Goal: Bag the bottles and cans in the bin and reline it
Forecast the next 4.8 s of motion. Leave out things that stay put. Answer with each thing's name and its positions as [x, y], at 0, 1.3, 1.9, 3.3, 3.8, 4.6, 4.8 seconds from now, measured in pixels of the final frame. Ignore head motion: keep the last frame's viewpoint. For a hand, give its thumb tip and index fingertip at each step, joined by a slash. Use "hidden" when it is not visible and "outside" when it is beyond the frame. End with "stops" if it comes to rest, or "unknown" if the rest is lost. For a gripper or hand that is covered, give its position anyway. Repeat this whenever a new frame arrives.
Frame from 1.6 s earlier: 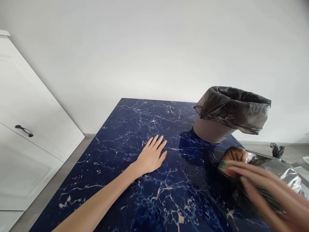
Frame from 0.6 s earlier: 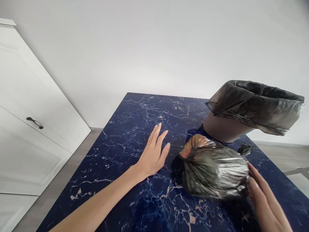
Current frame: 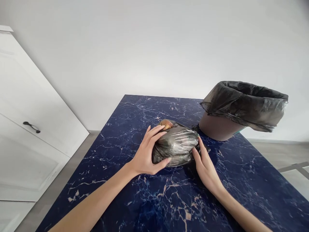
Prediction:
black plastic bag: [176, 144] [159, 128] [157, 124] [173, 131] stops
left hand: [168, 158]/[167, 133] [163, 145]/[165, 146] [160, 148]/[166, 153] [159, 143]/[170, 141] [166, 148]/[164, 145] [147, 131]/[147, 137] [153, 135]/[149, 135]
right hand: [193, 149]/[198, 136] [183, 161]/[176, 156] [183, 159]/[177, 151] [189, 156]/[185, 152] [190, 152]/[188, 154] [201, 149]/[203, 147] [189, 162]/[191, 158]

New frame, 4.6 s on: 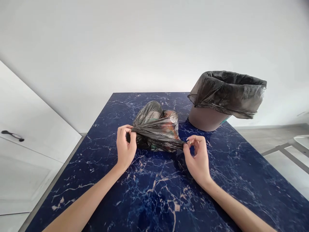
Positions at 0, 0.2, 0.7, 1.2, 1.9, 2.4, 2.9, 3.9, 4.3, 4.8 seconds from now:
black plastic bag: [156, 128] [156, 128] [160, 134] [159, 131] [155, 130] [150, 130] [146, 129] [147, 134] [144, 134] [143, 134]
clear plastic bottle with teal cap: hidden hidden hidden hidden hidden hidden [133, 127] [97, 131] [62, 136] [84, 124]
left hand: [132, 131]/[133, 137] [138, 134]/[134, 134] [137, 136]/[138, 133] [164, 173]/[170, 177] [147, 138]/[138, 127] [134, 136]/[132, 127] [131, 137]/[125, 129] [51, 110]/[64, 122] outside/[19, 130] [93, 115]/[81, 111]
right hand: [187, 143]/[188, 141] [175, 158]/[174, 154] [158, 172]/[155, 169] [169, 164]/[157, 154] [171, 155]/[171, 136] [162, 171]/[154, 166] [166, 163]/[162, 143] stops

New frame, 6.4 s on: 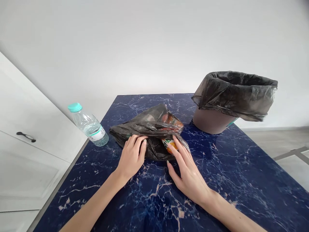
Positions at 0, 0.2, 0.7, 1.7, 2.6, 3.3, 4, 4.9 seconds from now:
black plastic bag: [149, 132] [149, 132] [152, 132] [148, 136] [151, 136] [152, 133] [153, 138] [152, 137]
clear plastic bottle with teal cap: hidden hidden [143, 127] [76, 147] [73, 146] stops
orange soda can: [170, 144] [170, 144] [170, 144] [170, 144] [170, 144] [172, 143] [84, 170] [67, 175]
left hand: [144, 142]/[148, 139] [137, 139]/[141, 138] [136, 138]/[132, 134] [62, 125]/[57, 126] [130, 158]/[136, 157] [163, 146]/[175, 136] [97, 170]/[81, 165] [133, 180]/[128, 160]
right hand: [170, 163]/[168, 144] [170, 163]/[167, 144] [170, 163]/[167, 145] [171, 164]/[166, 149] [173, 165]/[164, 154] [178, 156]/[179, 137] [175, 159]/[175, 147] [178, 157]/[175, 148]

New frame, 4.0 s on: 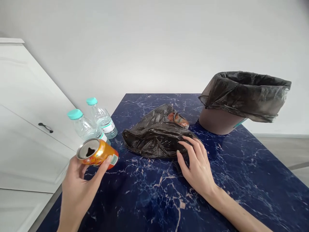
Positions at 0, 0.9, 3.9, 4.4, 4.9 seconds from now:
black plastic bag: [158, 133] [157, 132] [173, 135] [175, 138] [174, 139]
orange soda can: [98, 153] [83, 157] stops
orange soda can: [178, 120] [178, 120] [170, 121] [133, 126] [134, 122]
left hand: [109, 155]/[95, 151] [140, 167]/[135, 149] [172, 129]/[168, 118] [130, 123]/[135, 122] [139, 128]/[126, 118]
right hand: [179, 153]/[179, 142] [181, 152]/[179, 144] [211, 130]/[218, 133] [221, 130]/[228, 139] [218, 132]/[225, 139]

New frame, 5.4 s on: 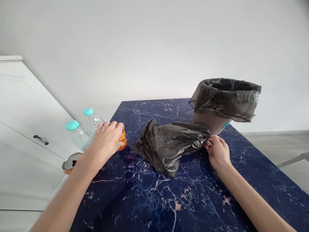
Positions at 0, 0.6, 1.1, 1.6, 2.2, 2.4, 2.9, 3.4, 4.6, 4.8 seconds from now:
black plastic bag: [169, 144] [169, 143] [176, 150] [175, 184] [171, 183] [171, 181] [181, 177] [177, 183] [181, 164] [178, 162]
orange soda can: [120, 139] [114, 145] [112, 142] stops
left hand: [119, 141]/[122, 132] [111, 144]/[117, 135] [142, 134]/[145, 127] [172, 172]/[173, 171] [164, 179]/[160, 154] [174, 163]/[167, 144] outside/[181, 199] unknown
right hand: [208, 134]/[213, 140] [170, 168]/[172, 161] [193, 179]/[194, 184] unknown

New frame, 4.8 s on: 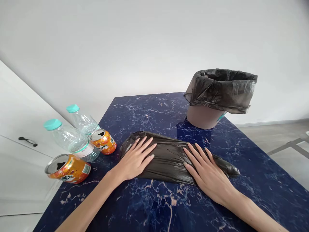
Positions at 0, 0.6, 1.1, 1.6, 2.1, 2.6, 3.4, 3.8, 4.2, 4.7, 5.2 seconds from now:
black plastic bag: [173, 159] [172, 156] [172, 157] [192, 156] [218, 158] [210, 163] [240, 154] stops
left hand: [154, 158]/[158, 145] [137, 149]/[142, 147] [126, 144]/[130, 143] [157, 167]/[165, 163] [202, 170]/[206, 151] [196, 169]/[201, 153] [155, 150]/[161, 150] [150, 144]/[156, 144] [140, 142]/[141, 146] [139, 137]/[138, 147] [138, 135]/[138, 146]
right hand: [186, 167]/[184, 148] [179, 165]/[176, 150] [142, 168]/[143, 174] [215, 165]/[209, 164] [248, 164]/[254, 150] [190, 156]/[188, 141] [220, 147]/[220, 136] [175, 148]/[175, 136] [163, 150]/[161, 138] [162, 149]/[160, 137] [162, 150]/[159, 136]

